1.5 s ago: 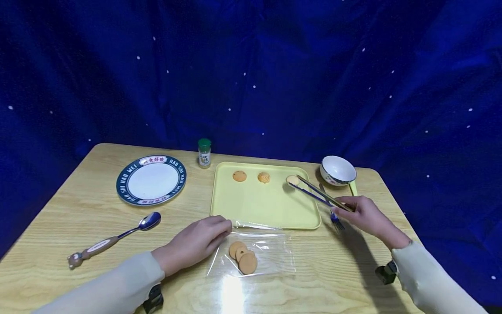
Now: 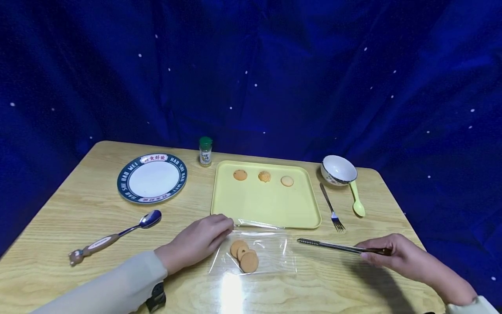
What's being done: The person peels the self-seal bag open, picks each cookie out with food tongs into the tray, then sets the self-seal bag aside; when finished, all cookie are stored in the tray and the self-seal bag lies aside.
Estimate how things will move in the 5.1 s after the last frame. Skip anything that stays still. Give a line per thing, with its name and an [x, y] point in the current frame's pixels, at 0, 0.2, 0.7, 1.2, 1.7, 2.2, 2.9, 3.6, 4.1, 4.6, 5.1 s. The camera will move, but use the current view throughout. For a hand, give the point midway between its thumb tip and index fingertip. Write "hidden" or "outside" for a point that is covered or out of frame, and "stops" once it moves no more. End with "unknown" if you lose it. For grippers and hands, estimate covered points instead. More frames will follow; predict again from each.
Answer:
metal food tongs: [342, 248] [334, 254] [304, 259] [298, 260] [296, 268] [290, 270] [330, 262] [321, 216] [281, 203] [278, 206] [284, 205]
chocolate chip cookie: [249, 262] [249, 262] [249, 262] [246, 265] [245, 266] [244, 267] [285, 249] [282, 199] [245, 194] [241, 200] [244, 204]
right hand: [355, 248] [346, 254] [320, 259] [317, 262] [316, 268] [313, 270] [353, 268] [336, 223] [296, 208] [291, 208] [296, 207]

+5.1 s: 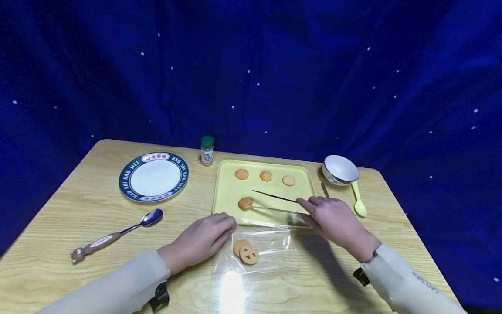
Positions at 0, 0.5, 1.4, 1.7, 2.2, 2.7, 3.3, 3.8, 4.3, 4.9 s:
metal food tongs: [285, 205] [281, 210] [314, 212] [346, 244] [314, 253] [290, 259] [291, 249] [297, 246] [345, 244] [308, 218]
pretzel-shaped cookie: [249, 255] [249, 255] [249, 255] [249, 255] [249, 255] [249, 255] [253, 245] [254, 239] [304, 231] [274, 204]
right hand: [298, 206] [294, 211] [324, 214] [359, 246] [329, 252] [307, 252] [311, 249] [314, 252] [365, 250] [322, 226]

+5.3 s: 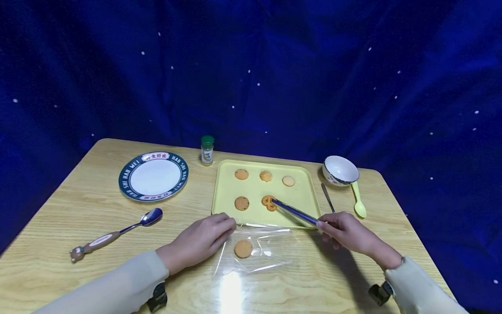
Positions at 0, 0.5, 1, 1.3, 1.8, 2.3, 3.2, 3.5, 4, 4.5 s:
metal food tongs: [302, 215] [305, 215] [331, 219] [345, 251] [305, 252] [286, 250] [303, 250] [342, 255] [332, 228] [326, 224]
plain round cookie: [243, 249] [243, 249] [243, 249] [243, 249] [243, 249] [247, 249] [264, 239] [302, 236] [295, 203] [292, 203]
right hand: [314, 225] [314, 222] [350, 229] [365, 257] [324, 251] [304, 247] [327, 260] [365, 266] [343, 237] [338, 236]

